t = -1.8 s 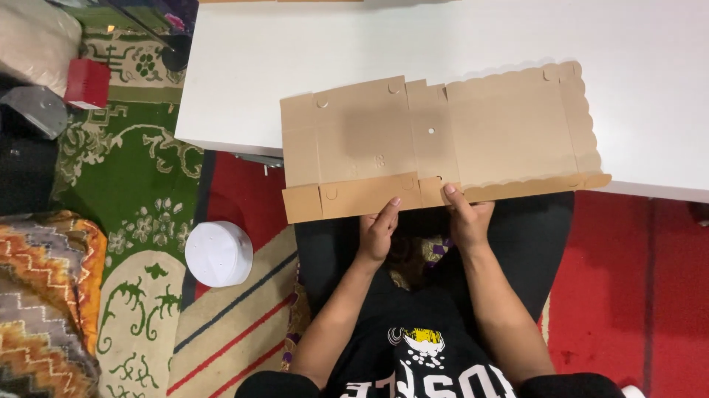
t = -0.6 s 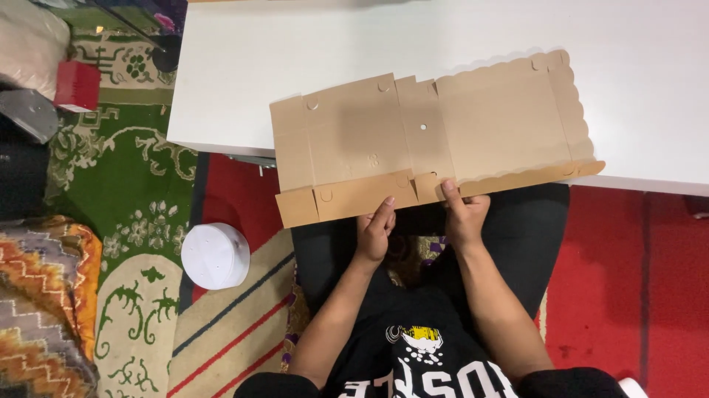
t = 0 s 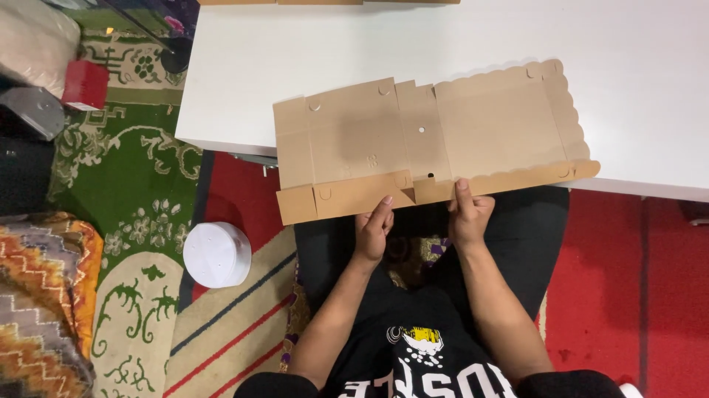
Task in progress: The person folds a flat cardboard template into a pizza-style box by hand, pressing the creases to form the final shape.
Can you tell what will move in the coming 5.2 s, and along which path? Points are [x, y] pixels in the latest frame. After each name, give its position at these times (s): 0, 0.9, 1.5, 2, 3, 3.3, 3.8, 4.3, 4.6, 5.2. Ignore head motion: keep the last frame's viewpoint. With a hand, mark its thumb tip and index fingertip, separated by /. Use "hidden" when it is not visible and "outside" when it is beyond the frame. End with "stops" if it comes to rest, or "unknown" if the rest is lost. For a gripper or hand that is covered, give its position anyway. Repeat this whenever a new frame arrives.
brown cardboard box template: [433, 140] [427, 140] [418, 142] [417, 145] [416, 137] [414, 140] [416, 139] [420, 139] [414, 141] [413, 137]
left hand: [389, 195]/[388, 223] [382, 199]/[387, 194] [378, 205]/[377, 188] [377, 204]/[377, 212] [376, 187]/[376, 191] [374, 191]/[376, 188] [374, 185]/[374, 199] [395, 180]/[405, 189] [405, 185]/[404, 200] [422, 180]/[424, 202]
right hand: [465, 176]/[453, 209] [504, 176]/[486, 206] [469, 178]/[462, 208] [471, 178]/[460, 207] [449, 179]/[445, 204] [448, 179]/[443, 204] [448, 176]/[442, 202] [448, 181]/[443, 211] [438, 185]/[433, 210] [427, 186]/[419, 210]

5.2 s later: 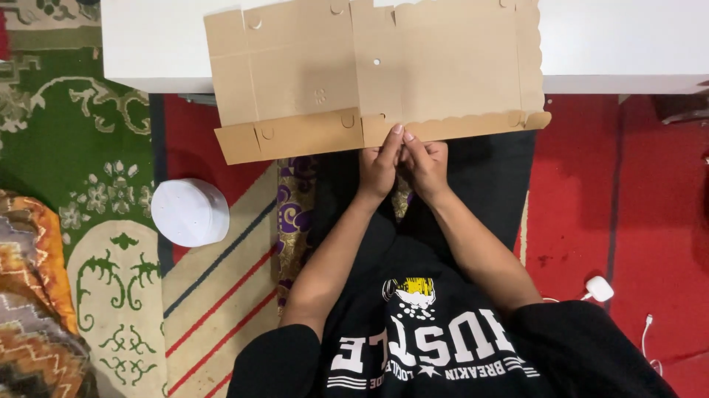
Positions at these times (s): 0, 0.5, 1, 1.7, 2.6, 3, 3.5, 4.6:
brown cardboard box template: [385, 73] [374, 71] [374, 74] [383, 69] [367, 73] [358, 76] [370, 84] [325, 76]
left hand: [400, 125]/[403, 150] [402, 131]/[403, 147] [401, 128]/[407, 145] [413, 126]/[414, 152] [399, 132]/[400, 146] [390, 136]/[390, 138] [402, 148]/[403, 149] [396, 129]/[399, 150]
right hand: [406, 130]/[400, 158] [410, 132]/[403, 158] [420, 132]/[408, 158] [422, 128]/[421, 164] [498, 115]/[476, 146] [480, 119]/[475, 130] [439, 136]/[444, 130] [420, 130]/[418, 165]

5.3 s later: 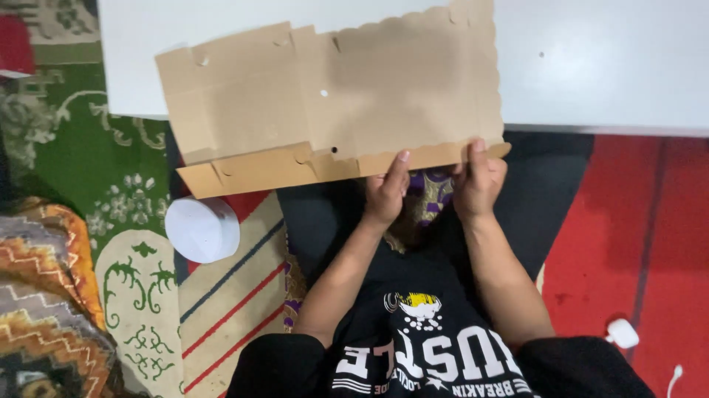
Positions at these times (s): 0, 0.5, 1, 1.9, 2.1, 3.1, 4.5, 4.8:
brown cardboard box template: [336, 105] [339, 110] [335, 111] [365, 113] [366, 111] [369, 118] [370, 120] [364, 119]
left hand: [403, 154]/[408, 171] [402, 160]/[403, 177] [397, 155]/[400, 180] [404, 164]/[397, 186] [390, 160]/[395, 189] [394, 169]/[397, 202] stops
right hand: [482, 138]/[456, 169] [498, 145]/[469, 178] [497, 145]/[460, 175] [550, 157]/[502, 189] [549, 148]/[502, 183] [507, 152]/[480, 191] [494, 145]/[479, 175] [493, 146]/[494, 153]

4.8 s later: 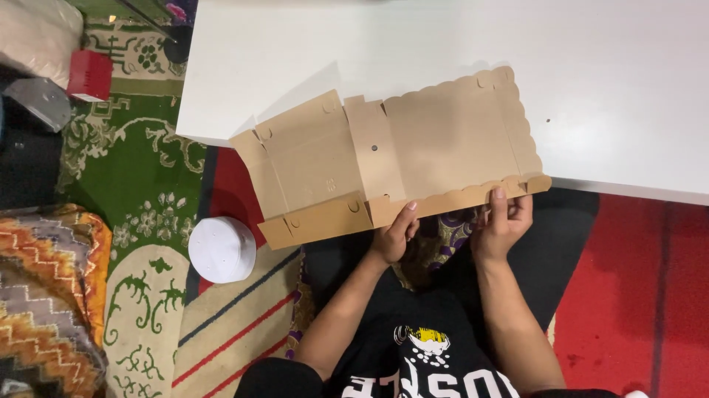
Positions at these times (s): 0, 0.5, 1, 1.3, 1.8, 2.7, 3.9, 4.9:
brown cardboard box template: [388, 155] [381, 153] [365, 141] [347, 111] [359, 106] [346, 86] stops
left hand: [414, 198]/[412, 228] [408, 194]/[406, 221] [387, 185]/[386, 210] [344, 160]/[352, 186] [354, 165]/[351, 178] [476, 112]/[479, 72] [467, 126]/[466, 60] [467, 134]/[471, 58]
right hand: [502, 188]/[503, 195] [538, 194]/[513, 196] [508, 180]/[506, 187] [453, 190]/[453, 194] [476, 180]/[475, 181] [465, 142]/[473, 125] [464, 143]/[470, 98] [469, 148]/[466, 96]

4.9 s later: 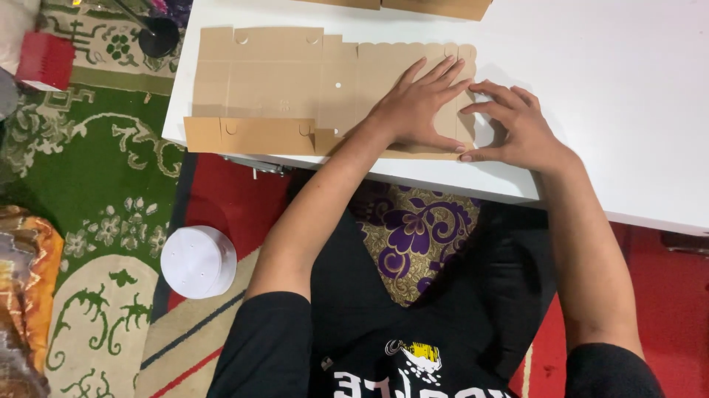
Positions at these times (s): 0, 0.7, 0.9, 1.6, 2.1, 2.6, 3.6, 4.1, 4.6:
left hand: [462, 153]/[470, 79] [457, 162]/[471, 75] [454, 162]/[469, 73] [443, 159]/[465, 70] [447, 160]/[466, 70] [431, 159]/[467, 71] [408, 162]/[448, 80] [381, 163]/[421, 78] [361, 158]/[405, 77]

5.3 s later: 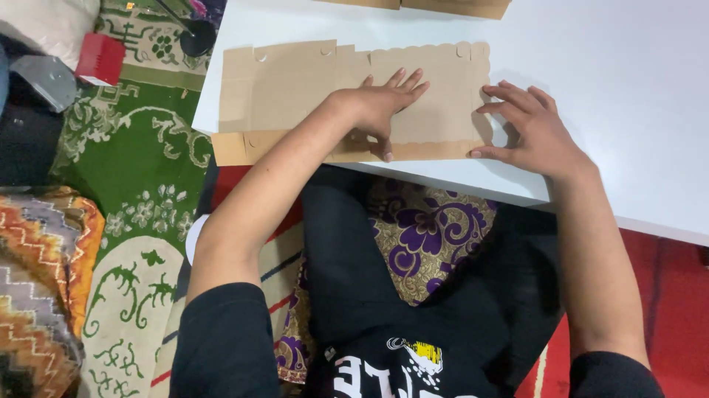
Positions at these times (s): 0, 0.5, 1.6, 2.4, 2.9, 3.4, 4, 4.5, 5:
brown cardboard box template: [357, 103] [382, 105] [399, 107] [400, 106] [403, 108] [411, 104] [427, 97] [435, 101] [435, 102]
left hand: [381, 161]/[426, 83] [411, 163]/[455, 87] [443, 167]/[461, 97] [435, 162]/[446, 114] [434, 160]/[446, 113] [441, 159]/[455, 113] [462, 166]/[473, 106] [472, 169]/[478, 103] [468, 163]/[471, 101]
right hand: [474, 161]/[481, 113] [468, 161]/[479, 107] [461, 154]/[467, 104] [461, 154]/[467, 105] [462, 158]/[468, 104] [465, 161]/[475, 107] [472, 155]/[481, 103] [464, 158]/[484, 98] [459, 154]/[491, 93]

